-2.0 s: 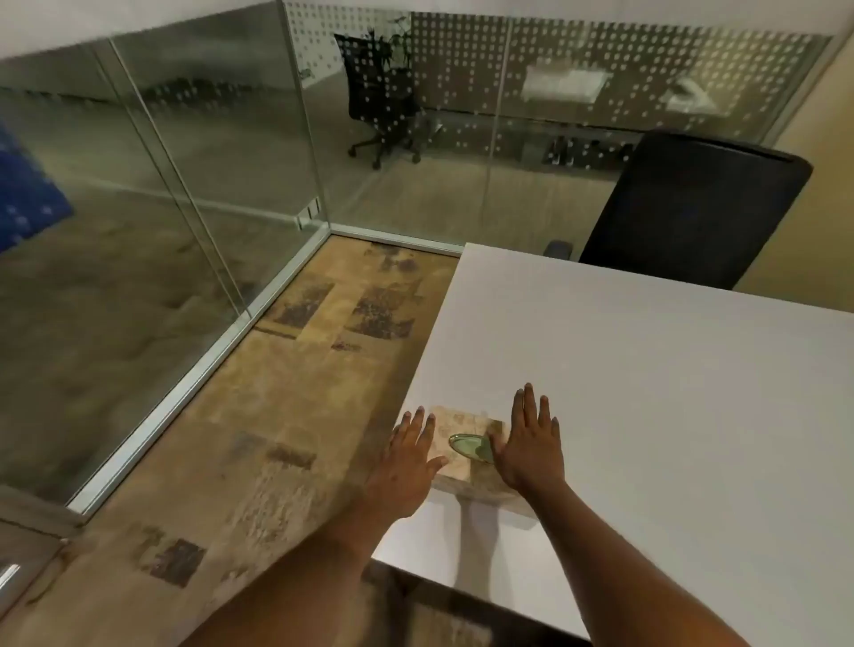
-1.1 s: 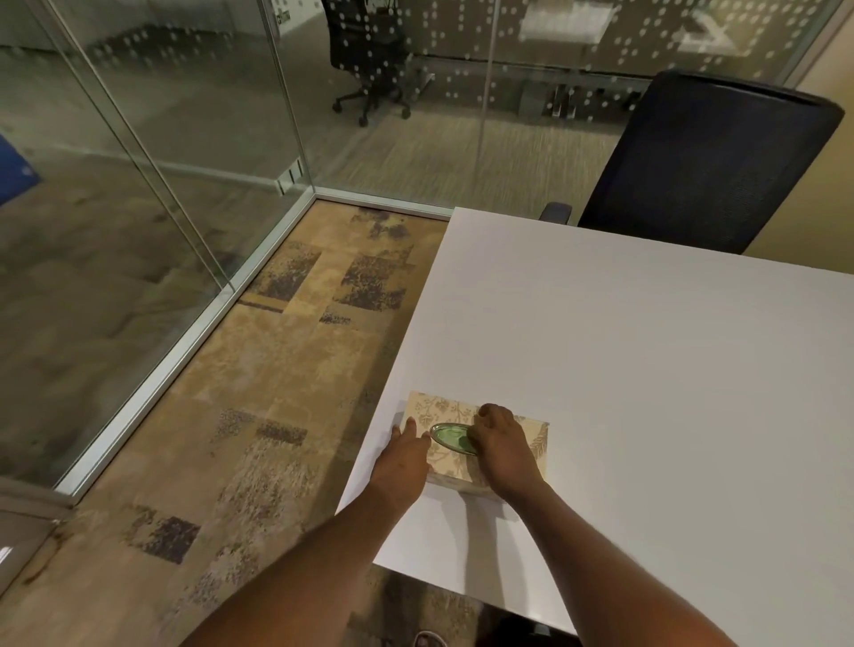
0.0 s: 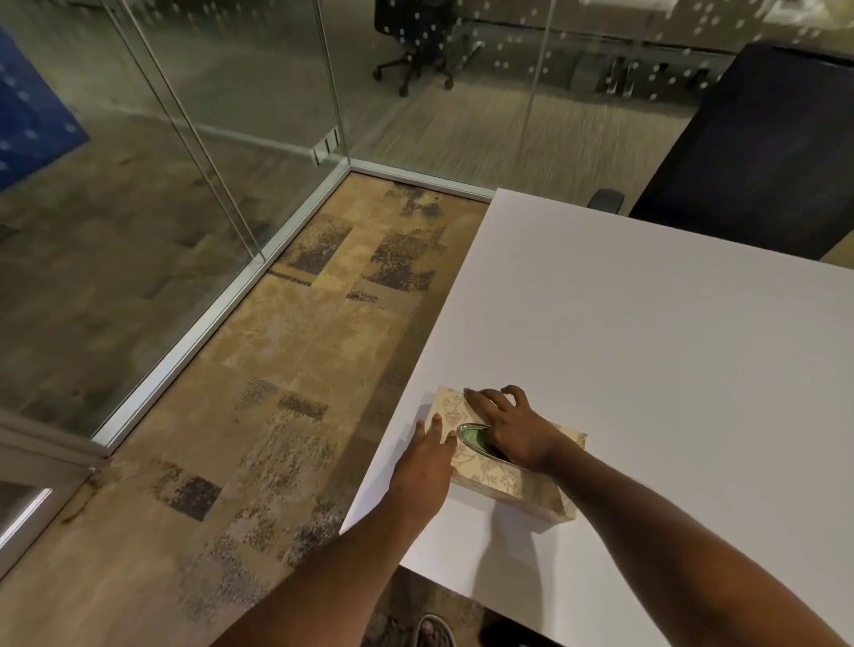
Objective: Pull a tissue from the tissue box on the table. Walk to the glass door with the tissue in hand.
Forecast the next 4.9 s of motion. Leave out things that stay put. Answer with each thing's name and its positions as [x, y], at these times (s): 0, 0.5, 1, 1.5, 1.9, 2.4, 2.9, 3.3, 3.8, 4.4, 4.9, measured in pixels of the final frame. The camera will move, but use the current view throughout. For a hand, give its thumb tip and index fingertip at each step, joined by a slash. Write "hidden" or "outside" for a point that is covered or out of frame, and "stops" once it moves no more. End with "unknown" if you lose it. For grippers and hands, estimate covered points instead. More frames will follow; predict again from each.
white tissue: hidden hidden [478, 412] [394, 392] [212, 391] outside outside outside outside outside outside
left hand: [445, 460]/[452, 422] [447, 461]/[450, 423] [495, 432]/[481, 416] [401, 379]/[392, 375] [209, 401]/[195, 393] outside outside outside outside outside outside
right hand: [486, 435]/[492, 431] [485, 430]/[482, 418] [480, 387]/[479, 398] [394, 354]/[404, 373] [217, 376]/[225, 378] outside outside outside outside outside outside

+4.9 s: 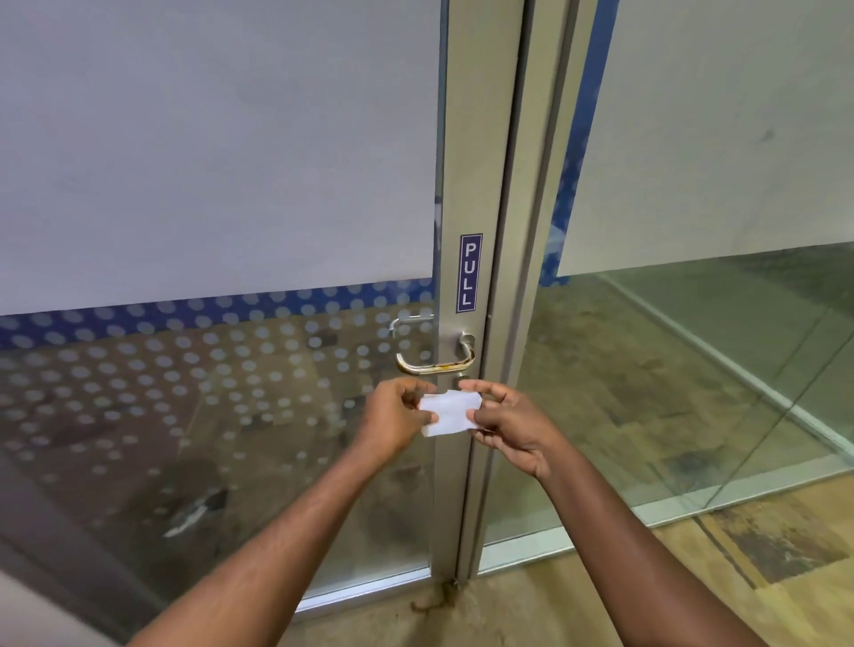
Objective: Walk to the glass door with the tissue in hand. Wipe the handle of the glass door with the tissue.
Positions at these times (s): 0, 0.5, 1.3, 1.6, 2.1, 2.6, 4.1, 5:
white tissue: [450, 412] [501, 353] [478, 331] [460, 341] [455, 348] [457, 351] [401, 362] [399, 358]
left hand: [436, 421]/[433, 392] [403, 322]/[383, 290] [354, 270]/[327, 225] [355, 272]/[328, 226] stops
right hand: [468, 423]/[458, 394] [503, 351]/[522, 327] [480, 343]/[476, 326] [464, 358]/[451, 335] [482, 381]/[461, 337] [503, 370]/[455, 340] [422, 380]/[400, 366] [408, 380]/[390, 356]

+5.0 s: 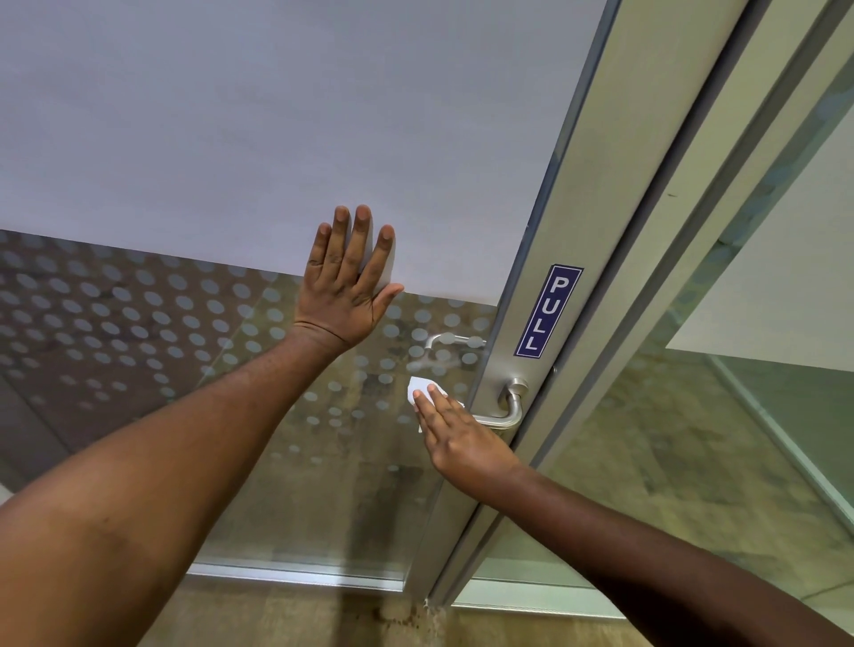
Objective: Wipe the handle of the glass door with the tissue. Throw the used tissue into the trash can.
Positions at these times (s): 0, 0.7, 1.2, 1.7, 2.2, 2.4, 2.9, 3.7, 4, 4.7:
white tissue: [426, 398] [488, 424] [504, 416] [472, 420] [428, 405] [424, 408] [370, 424] [13, 512] outside outside
left hand: [398, 276]/[382, 221] [395, 277]/[381, 222] [392, 275]/[377, 219] [400, 299]/[389, 243] [406, 423]/[413, 389] [415, 438]/[402, 385] [367, 435]/[374, 397] outside outside outside
right hand: [429, 429]/[415, 392] [516, 430]/[493, 424] [537, 419]/[512, 409] [498, 448]/[469, 424] [442, 465]/[422, 429] [438, 428]/[412, 395] [386, 420]/[367, 402] [44, 502]/[9, 493] outside outside

